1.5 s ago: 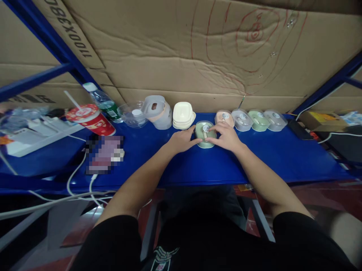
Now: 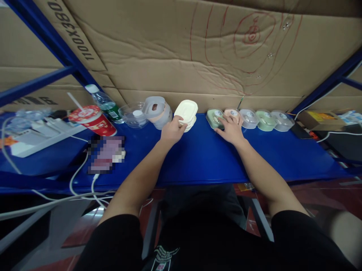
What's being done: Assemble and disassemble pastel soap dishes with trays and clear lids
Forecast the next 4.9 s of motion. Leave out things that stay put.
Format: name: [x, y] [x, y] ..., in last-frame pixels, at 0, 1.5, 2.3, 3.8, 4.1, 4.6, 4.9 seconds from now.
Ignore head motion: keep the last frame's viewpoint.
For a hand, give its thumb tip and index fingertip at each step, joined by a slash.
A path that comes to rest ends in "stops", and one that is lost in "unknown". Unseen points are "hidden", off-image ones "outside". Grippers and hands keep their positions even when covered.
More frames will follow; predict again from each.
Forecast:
cream soap dish base: [186, 112] [196, 142] [199, 145] stops
lavender-gray slotted tray: [155, 108] [153, 91] [197, 131] [199, 142] stops
left hand: [185, 125]/[182, 121] [159, 108]/[150, 103] [185, 125]/[185, 128] [139, 115]/[137, 111] [140, 121]/[142, 116] [137, 116]/[139, 112] [134, 113]/[134, 108]
right hand: [215, 129]/[217, 118] [203, 140]/[199, 131] [209, 127]/[208, 124] [206, 138]/[205, 134] stops

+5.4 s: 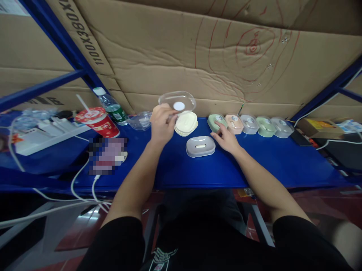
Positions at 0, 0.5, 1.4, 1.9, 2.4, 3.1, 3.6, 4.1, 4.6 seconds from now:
lavender-gray slotted tray: [201, 146] [201, 146] [199, 148] [206, 143] [207, 143] [207, 143] [225, 146] [267, 146] [267, 146]
clear lid with round sticker: [177, 103] [204, 132] [200, 144] [206, 140] [207, 140] [207, 139] [225, 143] [268, 143] [268, 143]
cream soap dish base: [187, 122] [187, 122] [187, 122] [187, 122] [187, 122] [187, 122] [187, 122] [186, 121] [198, 123]
left hand: [175, 116]/[177, 113] [198, 131]/[196, 123] [193, 135]/[192, 142] [200, 138]/[198, 133] [205, 152]/[201, 131] [204, 153]/[200, 132] [198, 141]/[196, 129] [187, 134]/[188, 131] [191, 135]/[194, 134]
right hand: [211, 134]/[214, 123] [216, 127]/[214, 130] [205, 138]/[214, 144] [209, 135]/[215, 135] [209, 135]/[218, 135] [210, 137]/[211, 131] [225, 148]/[223, 140] [209, 141]/[209, 129] [213, 121]/[214, 115]

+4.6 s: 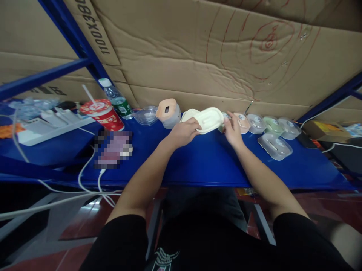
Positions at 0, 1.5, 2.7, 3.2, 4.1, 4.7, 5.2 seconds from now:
cream soap dish base: [208, 120] [203, 145] [203, 146] [203, 146] [203, 146] hidden hidden
pink slotted tray: [166, 109] hidden [203, 143] [202, 143] [204, 144] [204, 144] [208, 143]
clear lid with round sticker: [145, 115] [145, 115] [145, 115] [151, 114] [206, 127] [206, 141] [209, 139]
right hand: [222, 119]/[222, 114] [210, 134]/[216, 134] [212, 137]/[210, 135] [213, 137]/[210, 136] [215, 124]/[216, 137] [211, 138]/[219, 150] [212, 131]/[219, 138]

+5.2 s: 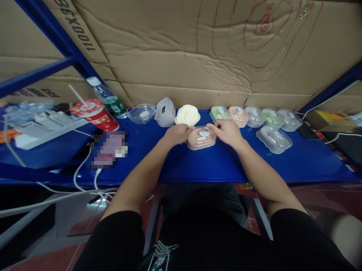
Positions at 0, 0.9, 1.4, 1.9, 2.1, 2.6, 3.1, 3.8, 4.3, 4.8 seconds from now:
pink slotted tray: [201, 139] [242, 142] [255, 141] stops
clear lid with round sticker: [202, 135] [242, 138] [256, 136] stops
cream soap dish base: [188, 115] [188, 114] [188, 115] [203, 138] [200, 142] [198, 142] [201, 143] stops
lavender-gray slotted tray: [165, 111] [165, 111] [165, 111] [165, 111] [165, 111] [164, 111] [192, 114] [201, 139] stops
left hand: [194, 128]/[189, 137] [189, 128]/[188, 123] [188, 128]/[189, 124] [199, 144]/[194, 139] [199, 144]/[192, 142] [170, 118]/[167, 115] [179, 109]/[177, 101] [192, 132]/[189, 130] [180, 116]/[177, 114] [144, 117]/[143, 114]
right hand: [207, 126]/[215, 133] [205, 148]/[218, 151] [201, 125]/[200, 133] [246, 100]/[232, 113] [246, 99]/[237, 112] [202, 134]/[202, 135] [209, 121]/[209, 120] [208, 135]/[219, 147] [209, 135]/[218, 143] [207, 133]/[217, 139]

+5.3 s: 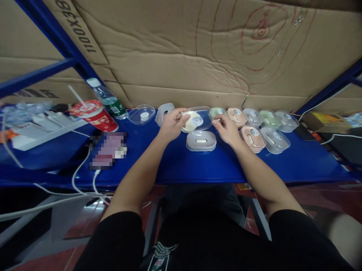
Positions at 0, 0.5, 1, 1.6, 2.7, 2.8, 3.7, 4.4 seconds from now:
lavender-gray slotted tray: [201, 140] [201, 142] [201, 142] [221, 143] [238, 137] stops
clear lid with round sticker: [197, 120] [201, 137] [201, 138] [221, 139] [239, 134] stops
cream soap dish base: [191, 121] [191, 121] [191, 121] [191, 121] [196, 126] [198, 126] [202, 144] [194, 143]
left hand: [187, 114]/[188, 111] [193, 126]/[189, 134] [196, 129]/[190, 135] [211, 145]/[212, 149] [189, 138]/[191, 137] [189, 138]/[192, 137] [190, 153]/[192, 145] [174, 123]/[170, 121]
right hand: [210, 119]/[213, 122] [207, 128]/[217, 142] [207, 130]/[217, 143] [214, 120]/[216, 123] [208, 122]/[208, 122] [204, 126]/[205, 123] [203, 136]/[203, 137] [195, 151]/[195, 146]

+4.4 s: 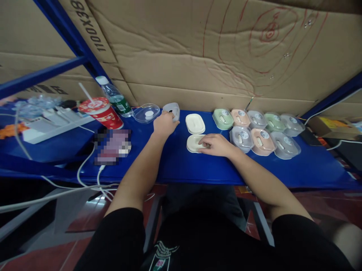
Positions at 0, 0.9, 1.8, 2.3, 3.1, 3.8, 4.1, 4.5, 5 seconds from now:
lavender-gray slotted tray: [171, 112] [199, 138] [195, 140] [193, 140] [193, 142] [197, 142] [201, 143] [222, 140] [231, 138]
clear lid with round sticker: [146, 113] [146, 113] [148, 111] [151, 110] [193, 137] [198, 138] [201, 139] [222, 136] [231, 134]
left hand: [178, 123]/[175, 120] [193, 129]/[186, 135] [152, 116]/[147, 115] [151, 112]/[148, 109] [190, 125]/[185, 131] [194, 129]/[190, 136] [199, 131]/[197, 131] [211, 153]/[216, 138] [206, 143]/[210, 132]
right hand: [198, 151]/[198, 146] [208, 134]/[215, 143] [203, 135]/[211, 145] [202, 136]/[210, 143] [201, 133]/[211, 142] [205, 131]/[206, 132] [202, 135]/[201, 129] [220, 130]/[212, 130] [201, 133]/[199, 126]

